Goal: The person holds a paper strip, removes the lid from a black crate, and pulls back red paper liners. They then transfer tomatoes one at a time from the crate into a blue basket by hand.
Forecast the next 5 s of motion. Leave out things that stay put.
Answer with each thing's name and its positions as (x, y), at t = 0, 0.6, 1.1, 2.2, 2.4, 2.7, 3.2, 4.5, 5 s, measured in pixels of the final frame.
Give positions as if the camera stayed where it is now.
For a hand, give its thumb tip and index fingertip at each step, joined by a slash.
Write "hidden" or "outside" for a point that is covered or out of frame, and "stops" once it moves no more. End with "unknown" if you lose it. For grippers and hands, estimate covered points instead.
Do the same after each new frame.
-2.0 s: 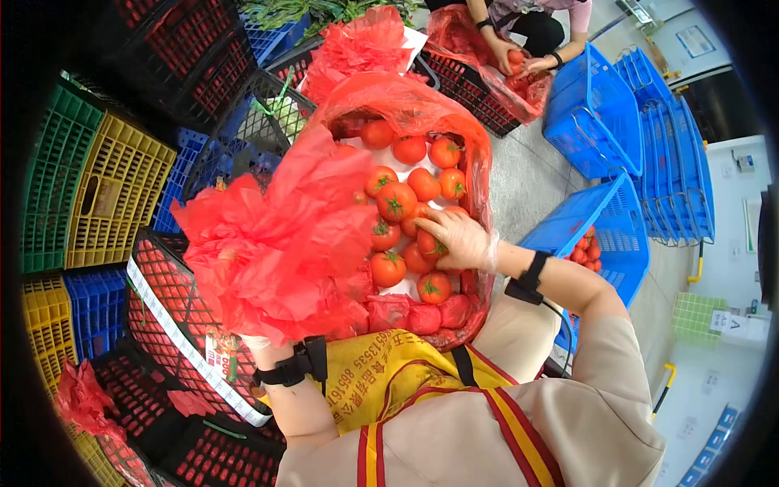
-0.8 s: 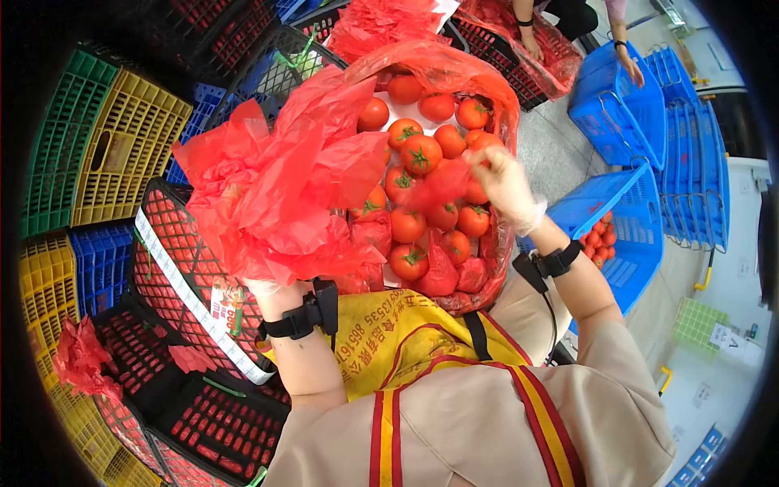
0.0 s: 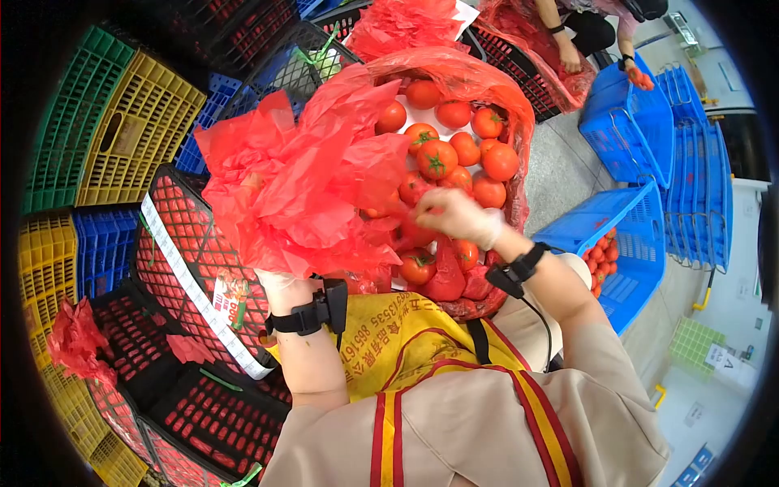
small bunch of red paper wrappers: (411, 228) (447, 219) (442, 194) (460, 242) (440, 194) (469, 242) (460, 243) (512, 256) (519, 214)
left hand: (245, 207)/(260, 182) (249, 211)/(260, 185) (248, 215)/(266, 186) (256, 203)/(267, 183) (258, 206)/(272, 184) (252, 208)/(265, 180) (253, 209)/(264, 182) (260, 208)/(272, 183) (264, 209)/(276, 185)
right hand: (423, 220)/(419, 215) (394, 253)/(393, 246) (464, 200)/(452, 184) (407, 268)/(401, 260) (466, 188)/(462, 179) (457, 275)/(436, 267) (485, 227)/(481, 222) (476, 277)/(482, 272) (518, 214)/(508, 205)

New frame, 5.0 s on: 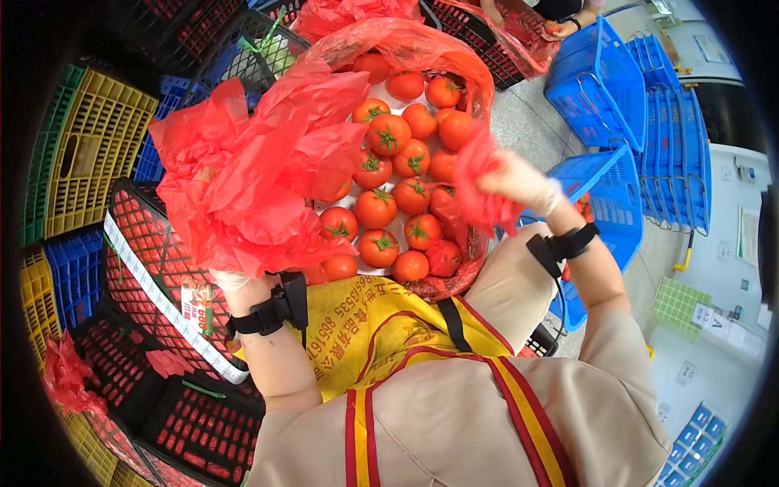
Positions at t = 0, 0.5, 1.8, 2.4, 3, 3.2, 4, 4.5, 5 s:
large bunch of red paper wrappers: (256, 173) (250, 179) (261, 176) (375, 230) (358, 167) (363, 144) outside outside outside
small bunch of red paper wrappers: (480, 185) (478, 235) (486, 236) (447, 94) hidden hidden hidden hidden hidden
left hand: (206, 212)/(217, 184) (204, 211)/(216, 182) (216, 223)/(228, 193) (292, 215)/(304, 188) (309, 173)/(307, 142) (320, 171)/(328, 138) (280, 290)/(252, 255) (284, 256)/(295, 259) (384, 173)/(362, 137)
right hand: (478, 185)/(467, 177) (440, 257)/(441, 254) (437, 239)/(449, 230) (453, 73)/(442, 72) (333, 231)/(297, 152) (347, 178)/(329, 133) outside (482, 22)/(482, 28) (453, 151)/(442, 107)

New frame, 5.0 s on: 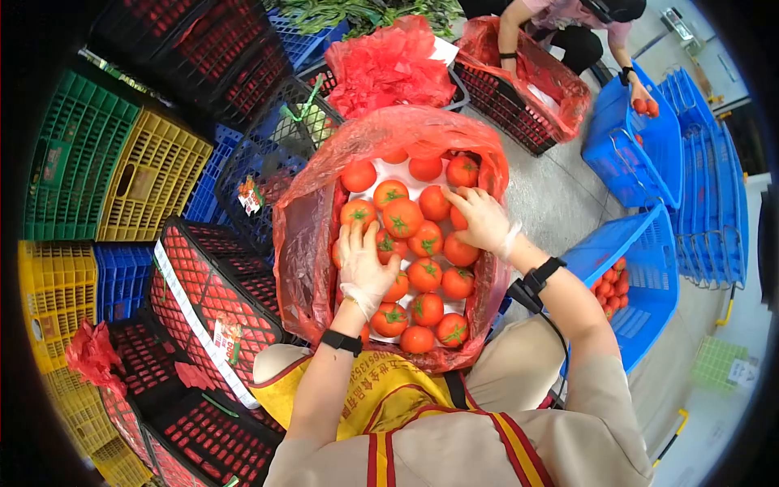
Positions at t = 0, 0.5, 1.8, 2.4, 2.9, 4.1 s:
large smooth red tomato: (464, 214) (485, 224) (440, 260) stops
left hand: (392, 255)/(373, 222) (424, 217)/(407, 192) (405, 265)/(390, 222) (414, 272)/(388, 241) (416, 265)/(390, 239) (416, 254)/(410, 243)
right hand: (460, 235)/(450, 192) (497, 194)/(469, 204) (441, 224)/(438, 182) (429, 219)/(434, 188) (429, 215)/(431, 194) (440, 208)/(440, 191)

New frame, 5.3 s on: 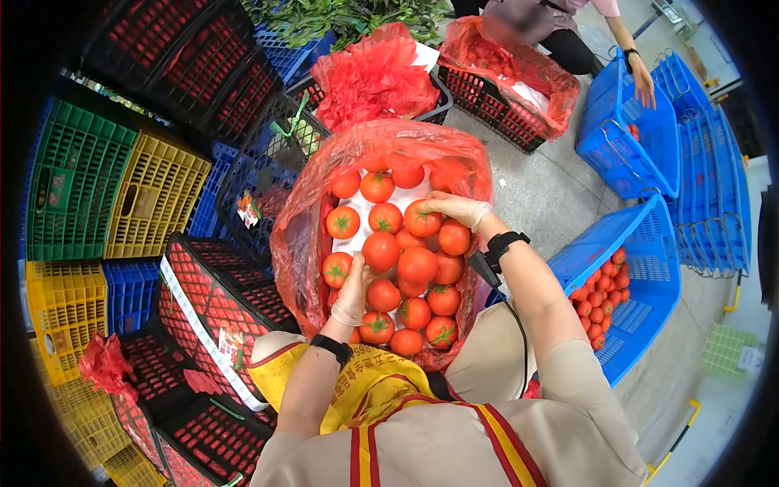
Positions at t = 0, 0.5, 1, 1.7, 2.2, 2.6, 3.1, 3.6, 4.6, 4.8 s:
large smooth red tomato: (417, 265) (417, 265) (417, 265) (408, 265) (407, 224) stops
left hand: (360, 253)/(383, 254) (365, 257)/(385, 254) (399, 308)/(390, 275) (372, 272)/(383, 269) (395, 284)/(393, 269) (371, 271)/(370, 257) (352, 254)/(355, 233) (349, 255)/(350, 235) (349, 261)/(351, 242) (349, 263)/(350, 245)
right hand: (419, 206)/(415, 203) (427, 205)/(430, 220) (433, 209)/(425, 228) (415, 283)/(403, 250) (425, 287)/(428, 282) (494, 235)/(492, 232) (554, 175)/(557, 180) (539, 171)/(544, 174) (522, 192)/(522, 192) (518, 195)/(517, 194)

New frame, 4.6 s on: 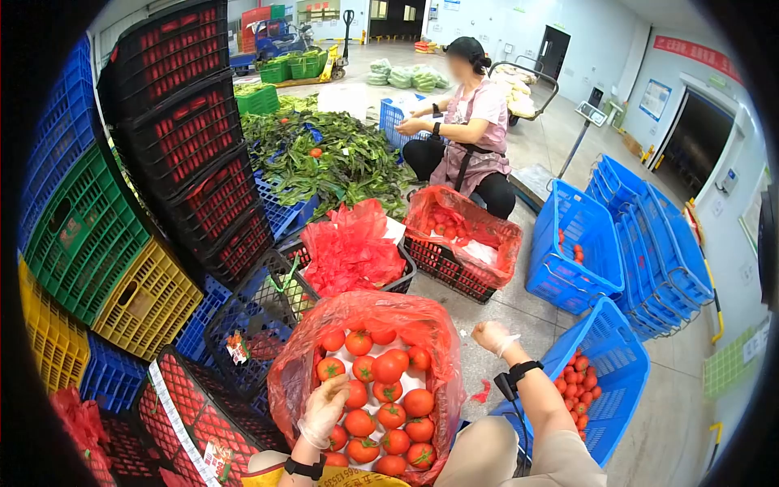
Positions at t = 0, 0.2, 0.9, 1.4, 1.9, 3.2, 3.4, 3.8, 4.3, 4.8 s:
right hand: (474, 335)/(475, 335) (472, 338)/(471, 338) (466, 345)/(465, 343) (464, 347)/(462, 344) (450, 355)/(454, 352) (451, 356)/(449, 353) stops

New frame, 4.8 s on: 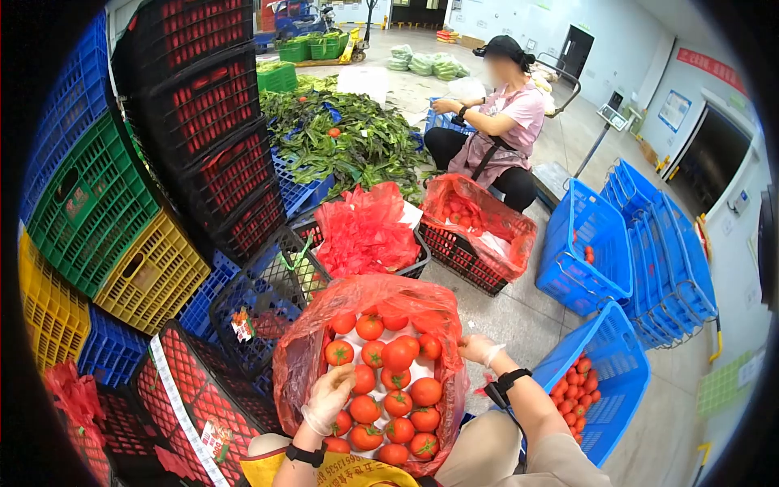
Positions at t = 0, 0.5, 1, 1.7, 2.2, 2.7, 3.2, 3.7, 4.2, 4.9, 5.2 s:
left hand: (353, 380)/(353, 367) (337, 380)/(340, 365) (335, 377)/(337, 365) (338, 379)/(341, 365) (340, 380)/(343, 366) stops

